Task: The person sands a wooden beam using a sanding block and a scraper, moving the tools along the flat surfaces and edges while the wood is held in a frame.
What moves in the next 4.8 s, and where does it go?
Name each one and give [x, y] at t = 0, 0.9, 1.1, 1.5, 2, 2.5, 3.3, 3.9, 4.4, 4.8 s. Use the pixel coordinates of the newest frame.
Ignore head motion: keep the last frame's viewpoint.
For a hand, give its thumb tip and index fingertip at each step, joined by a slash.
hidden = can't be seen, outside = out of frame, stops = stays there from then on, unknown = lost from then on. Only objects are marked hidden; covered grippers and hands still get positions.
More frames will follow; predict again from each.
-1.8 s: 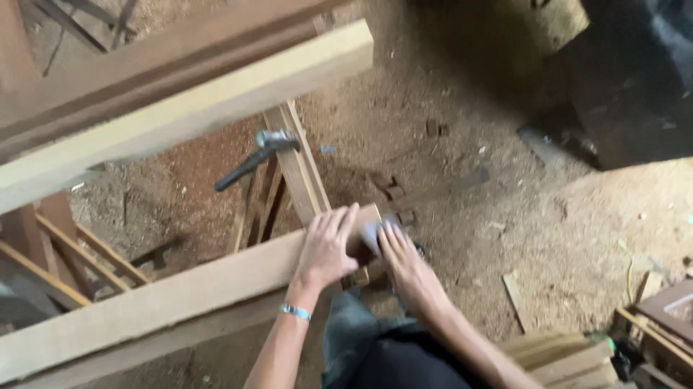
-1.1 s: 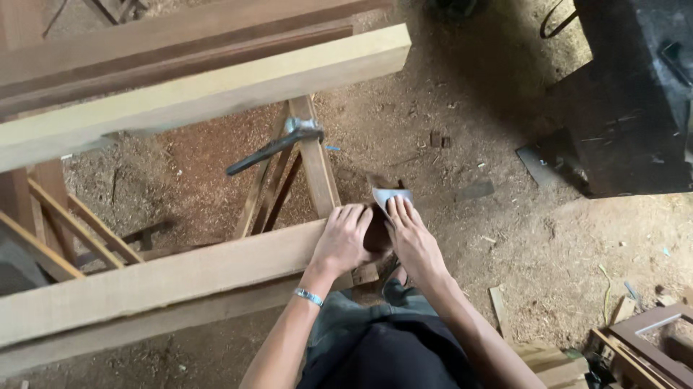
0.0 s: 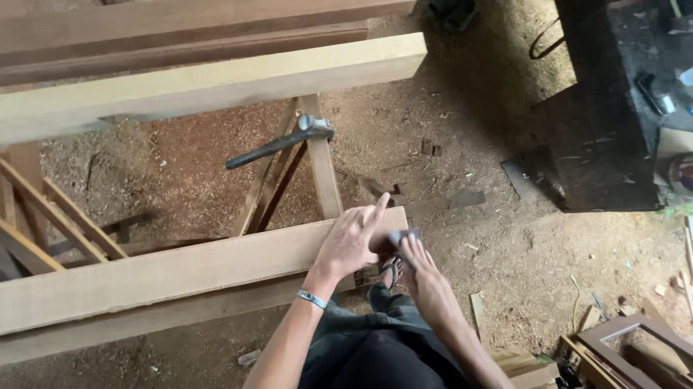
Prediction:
dark folded sandpaper: [405, 239] [411, 253] [407, 217] [417, 257] [399, 245] [399, 236] [404, 233] [399, 232] [394, 268] [447, 277]
left hand: [375, 257]/[383, 194] [382, 257]/[380, 195] [383, 255]/[381, 194] [388, 255]/[380, 194] [383, 257]/[379, 199] [382, 258]/[375, 199] [386, 260]/[377, 200] [381, 257]/[377, 200] [378, 265]/[378, 209] [383, 276]/[379, 254]
right hand: [404, 252]/[403, 228] [415, 252]/[415, 237] [411, 241]/[415, 262] [411, 263]/[406, 270] [410, 245]/[406, 262] [406, 230]/[387, 240] [411, 221]/[395, 223] [399, 234]/[385, 231] [401, 270]/[395, 256] [453, 297]/[438, 310]

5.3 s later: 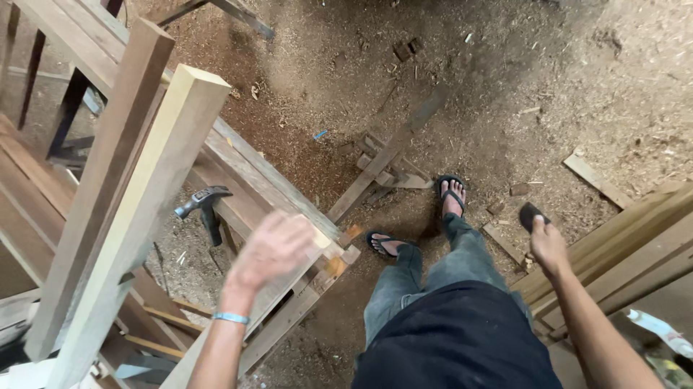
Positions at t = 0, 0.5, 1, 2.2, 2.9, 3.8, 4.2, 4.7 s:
dark folded sandpaper: [532, 217] [536, 190] [522, 200] [376, 198] [339, 194] [315, 185] [295, 213] [295, 183]
left hand: [313, 234]/[308, 232] [289, 202]/[291, 187] [345, 245]/[334, 225] [339, 221]/[330, 211] [323, 239]/[288, 212] [298, 269]/[264, 249] [303, 267]/[260, 246] [295, 258]/[258, 246]
right hand: [541, 203]/[535, 221] [545, 199]/[548, 210] [529, 192]/[531, 209] [394, 185]/[399, 198] [343, 206]/[356, 218] [319, 205]/[303, 179] [298, 225]/[282, 205] [301, 196]/[282, 180]

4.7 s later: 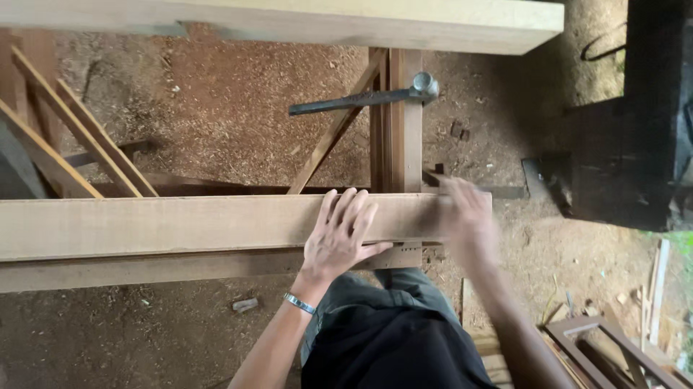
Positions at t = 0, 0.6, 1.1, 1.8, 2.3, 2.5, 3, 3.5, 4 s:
dark folded sandpaper: [455, 198] [421, 198] [395, 200] [438, 200] [449, 195] [446, 196] [448, 189] [445, 192] [414, 196]
left hand: [388, 246]/[370, 204] [385, 248]/[374, 201] [363, 232]/[376, 201] [390, 249]/[378, 203] stops
right hand: [438, 206]/[438, 180] [428, 219]/[424, 181] [414, 235]/[406, 195] [440, 216]/[429, 192] [444, 214]/[437, 188] [442, 210]/[433, 191] [455, 201]/[449, 194] [454, 198]/[446, 184] [432, 203]/[428, 185]

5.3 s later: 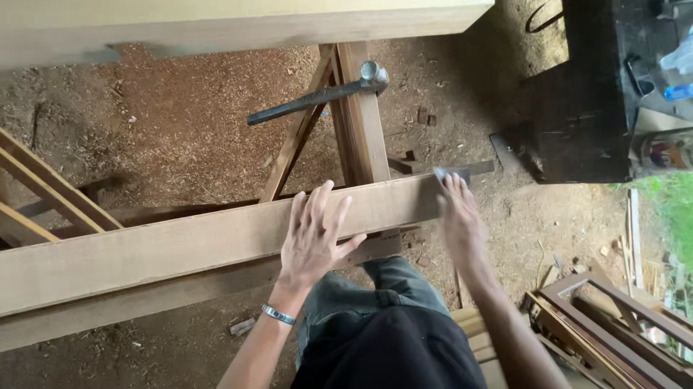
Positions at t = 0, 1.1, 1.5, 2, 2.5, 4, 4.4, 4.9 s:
dark folded sandpaper: [453, 179] [388, 216] [376, 228] [388, 219] [334, 239] [340, 238] [345, 239] [370, 240]
left hand: [362, 240]/[345, 195] [388, 237]/[406, 210] [396, 251]/[398, 224] [417, 244]/[410, 204] [346, 259]/[351, 228] [356, 262]/[364, 236] [363, 256]/[366, 231] [380, 250]/[393, 231]
right hand: [431, 203]/[438, 181] [418, 241]/[404, 230] [416, 237]/[423, 186] [401, 240]/[415, 176] [393, 219]/[397, 167] [384, 241]/[408, 179] [390, 244]/[414, 180] [385, 244]/[408, 179]

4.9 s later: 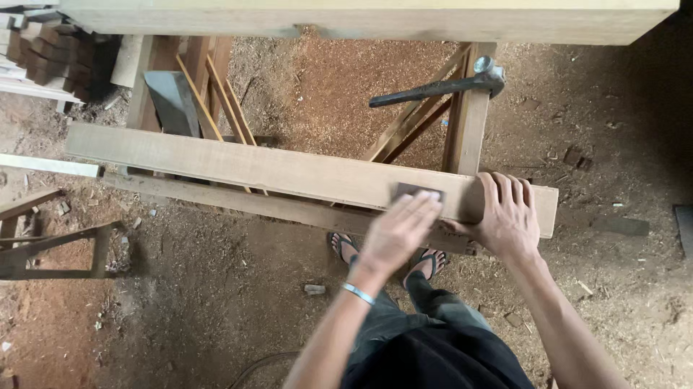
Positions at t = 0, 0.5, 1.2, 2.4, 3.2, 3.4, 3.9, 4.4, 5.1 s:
dark folded sandpaper: [417, 200] [413, 199] [333, 166] [393, 189] [281, 157] [396, 189] [387, 184] [374, 176] [359, 181]
left hand: [425, 214]/[439, 198] [417, 219]/[433, 202] [356, 180]/[353, 157] [405, 208]/[409, 191] [303, 169]/[303, 154] [399, 208]/[406, 189] [401, 207]/[404, 189] [388, 196]/[391, 176] [362, 202]/[374, 186]
right hand: [443, 225]/[487, 171] [426, 223]/[466, 165] [416, 215]/[430, 160] [426, 190]/[424, 152] [406, 215]/[433, 162] [422, 192]/[424, 153] [414, 208]/[423, 156] [405, 216]/[424, 160] [428, 217]/[435, 158]

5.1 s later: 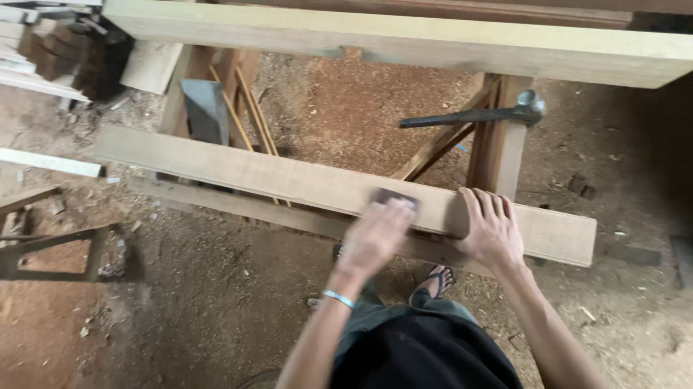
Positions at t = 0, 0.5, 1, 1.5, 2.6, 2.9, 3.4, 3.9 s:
dark folded sandpaper: [395, 204] [402, 210] [426, 209] [441, 209] [458, 195] [375, 184] [357, 191] [350, 195]
left hand: [397, 225]/[410, 211] [414, 233]/[419, 216] [442, 239]/[447, 218] [457, 237]/[460, 222] [474, 222]/[479, 201] [390, 197]/[394, 179] [379, 202]/[375, 183] [376, 204]/[374, 183]
right hand: [456, 241]/[466, 184] [447, 242]/[469, 181] [452, 231]/[467, 181] [466, 210]/[472, 177] [454, 246]/[486, 192] [452, 245]/[488, 196] [453, 246]/[488, 196] [454, 253]/[488, 185]

